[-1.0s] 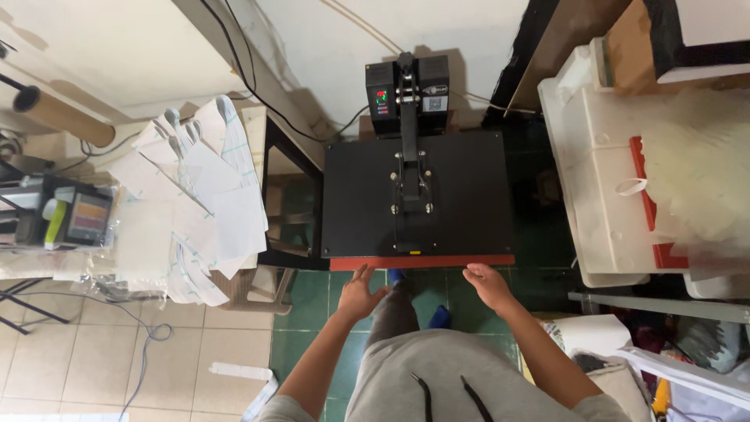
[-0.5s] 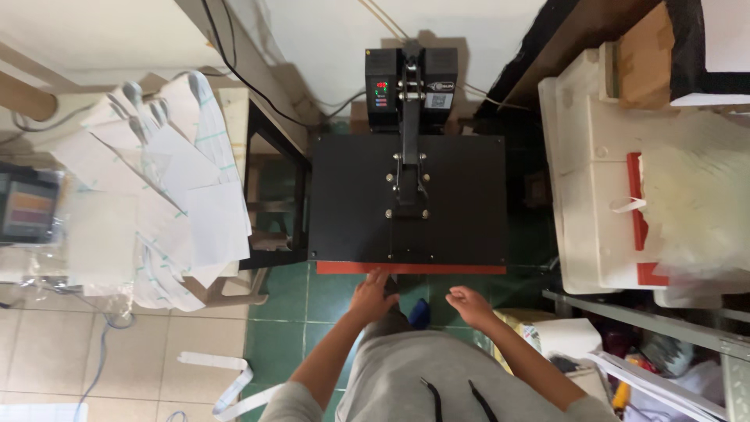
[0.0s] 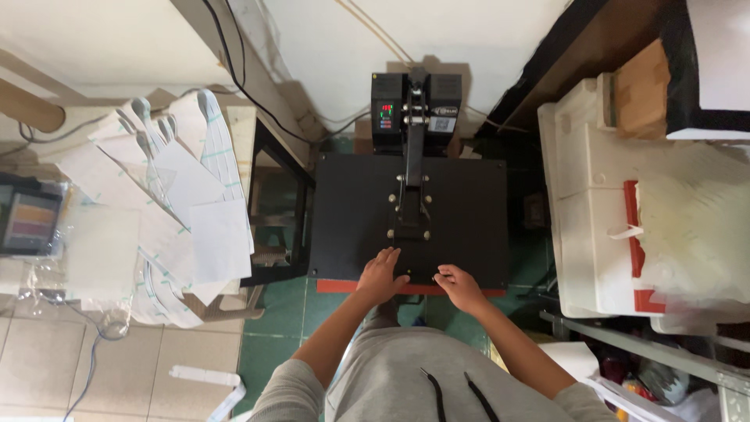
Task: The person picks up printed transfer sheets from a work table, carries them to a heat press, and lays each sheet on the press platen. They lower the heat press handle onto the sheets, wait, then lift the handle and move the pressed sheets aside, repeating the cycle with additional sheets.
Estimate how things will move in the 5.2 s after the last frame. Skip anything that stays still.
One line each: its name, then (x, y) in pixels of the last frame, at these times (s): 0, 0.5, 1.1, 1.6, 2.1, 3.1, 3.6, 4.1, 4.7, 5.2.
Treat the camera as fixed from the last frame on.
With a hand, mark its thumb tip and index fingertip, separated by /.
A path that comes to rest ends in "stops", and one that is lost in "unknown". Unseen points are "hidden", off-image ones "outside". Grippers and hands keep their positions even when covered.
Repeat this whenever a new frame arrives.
red sliding heat press platen: (412, 290) (412, 290) (412, 290) (412, 290) (412, 290) (412, 290) (412, 290) (412, 290) (411, 272) (412, 285)
left hand: (407, 278)/(396, 248) (402, 285)/(395, 253) (416, 291)/(410, 257) (428, 291)/(420, 291) (423, 300)/(418, 300) (446, 293)/(425, 283) (451, 182)/(455, 155) unknown
right hand: (434, 274)/(437, 265) (445, 285)/(447, 280) (443, 274)/(442, 273) (427, 232)/(417, 245) (428, 241)/(420, 256) (422, 219)/(419, 231) (465, 194)/(473, 164) (474, 297)/(479, 278) (477, 364)/(479, 343) (470, 365)/(474, 344)

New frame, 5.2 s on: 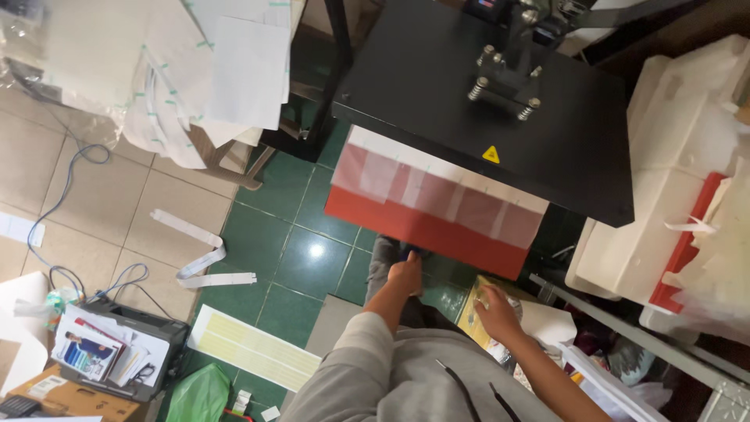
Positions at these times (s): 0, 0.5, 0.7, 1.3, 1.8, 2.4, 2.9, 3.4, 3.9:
plain white paper sheet: (248, 73) (248, 73) (248, 73) (258, 74) (248, 144) (535, 386) (171, 251) (534, 328) (247, 226)
left hand: (419, 294)/(417, 253) (392, 258)/(379, 246) (304, 169)/(299, 170) (241, 103)/(228, 94) (217, 152)/(209, 140) (486, 327)/(500, 320) (223, 252)/(200, 232) (473, 304)/(499, 300) (278, 249)/(270, 228)
right hand: (471, 297)/(480, 280) (443, 289)/(450, 272) (437, 281)/(446, 265) (418, 310)/(429, 305) (417, 309)/(418, 303) (430, 334)/(445, 315) (470, 317)/(484, 304) (461, 338)/(474, 323) (520, 329)/(528, 319)

